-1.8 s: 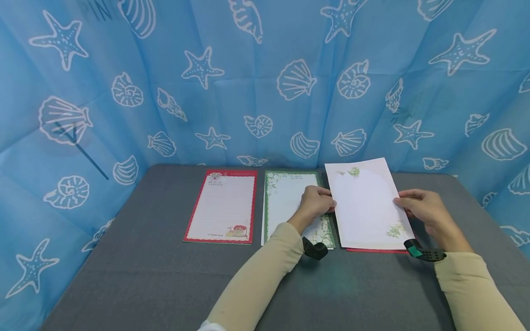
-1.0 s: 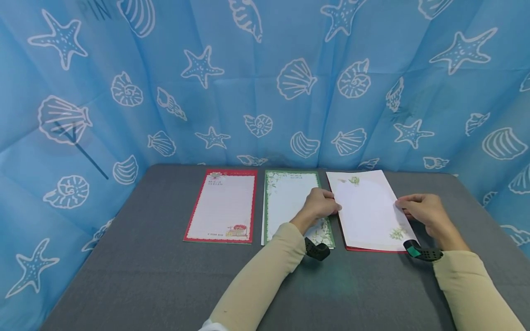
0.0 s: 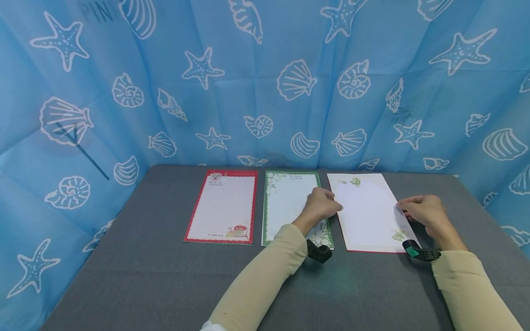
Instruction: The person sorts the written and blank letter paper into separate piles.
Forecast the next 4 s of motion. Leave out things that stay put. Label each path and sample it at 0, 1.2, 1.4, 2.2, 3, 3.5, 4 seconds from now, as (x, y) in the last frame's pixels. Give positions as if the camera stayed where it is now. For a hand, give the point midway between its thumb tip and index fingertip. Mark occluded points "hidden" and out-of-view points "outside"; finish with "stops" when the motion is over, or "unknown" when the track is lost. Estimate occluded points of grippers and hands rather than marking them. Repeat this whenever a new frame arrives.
left hand: (343, 202) (307, 189) (297, 187) (274, 187) (274, 191) stops
right hand: (408, 206) (358, 196) (347, 194) (329, 195) stops

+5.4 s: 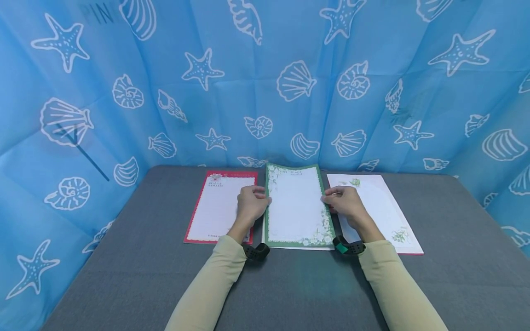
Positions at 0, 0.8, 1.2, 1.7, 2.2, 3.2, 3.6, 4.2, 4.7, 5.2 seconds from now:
green-bordered letter paper: (296, 205) (298, 196) (298, 192) (283, 191) (260, 191) (232, 199) (228, 203) stops
left hand: (274, 193) (274, 187) (272, 183) (259, 182) (237, 182) (209, 188) (207, 192) (206, 195) stops
right hand: (328, 196) (332, 188) (333, 184) (318, 184) (295, 184) (264, 193) (262, 198) stops

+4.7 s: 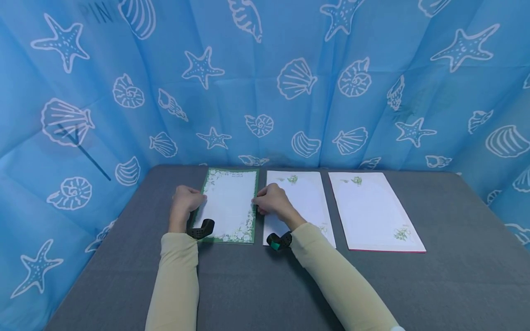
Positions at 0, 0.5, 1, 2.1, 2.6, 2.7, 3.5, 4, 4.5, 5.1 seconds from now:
white letter paper with leaf corners: (296, 207) (296, 207) (296, 207) (296, 207) (296, 207) (296, 207) (295, 207) (296, 208) (297, 206) (309, 202)
left hand: (208, 196) (209, 197) (229, 187) (270, 192) (272, 193) (273, 194) (274, 202) (273, 198) (274, 195) (285, 193)
right hand: (259, 201) (261, 198) (281, 192) (328, 188) (331, 191) (332, 192) (329, 196) (329, 193) (329, 191) (341, 186)

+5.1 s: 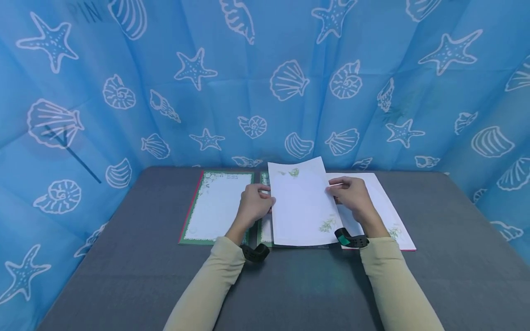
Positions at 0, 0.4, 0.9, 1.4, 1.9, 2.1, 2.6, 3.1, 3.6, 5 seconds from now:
white letter paper with leaf corners: (302, 202) (317, 200) (337, 199) (355, 204) (363, 205) stops
left hand: (279, 194) (292, 193) (309, 192) (326, 197) (333, 201) (335, 202) (336, 202) (335, 208) (337, 203) (281, 184)
right hand: (334, 187) (348, 181) (369, 183) (389, 187) (399, 190) (400, 191) (400, 193) (400, 194) (399, 196) (336, 186)

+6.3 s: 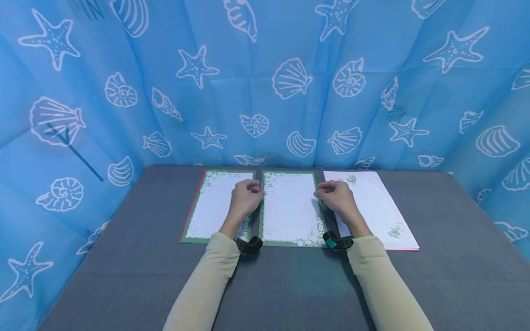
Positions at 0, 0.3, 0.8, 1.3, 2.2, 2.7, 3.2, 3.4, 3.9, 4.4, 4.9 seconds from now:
green-bordered letter paper: (291, 206) (291, 206) (291, 206) (291, 206) (291, 206) (294, 200) (293, 195) (291, 191) (274, 193) (246, 197) (230, 201)
left hand: (268, 187) (269, 189) (268, 189) (268, 189) (268, 193) (269, 188) (267, 182) (265, 179) (250, 180) (224, 183) (210, 187)
right hand: (323, 189) (324, 193) (323, 192) (325, 191) (323, 194) (327, 188) (328, 184) (326, 180) (307, 180) (279, 185) (264, 192)

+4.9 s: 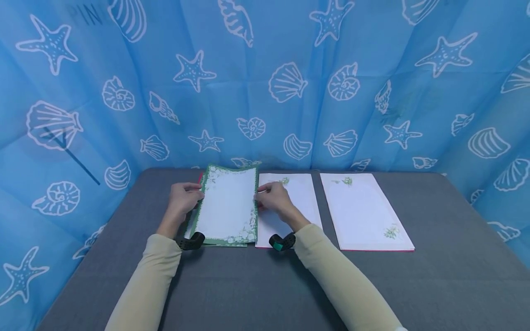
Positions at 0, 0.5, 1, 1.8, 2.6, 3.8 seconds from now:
left hand: (207, 190) (204, 191) (202, 194) (204, 194) (247, 191) (264, 193)
right hand: (261, 194) (255, 196) (254, 200) (257, 202) (294, 193) (312, 191)

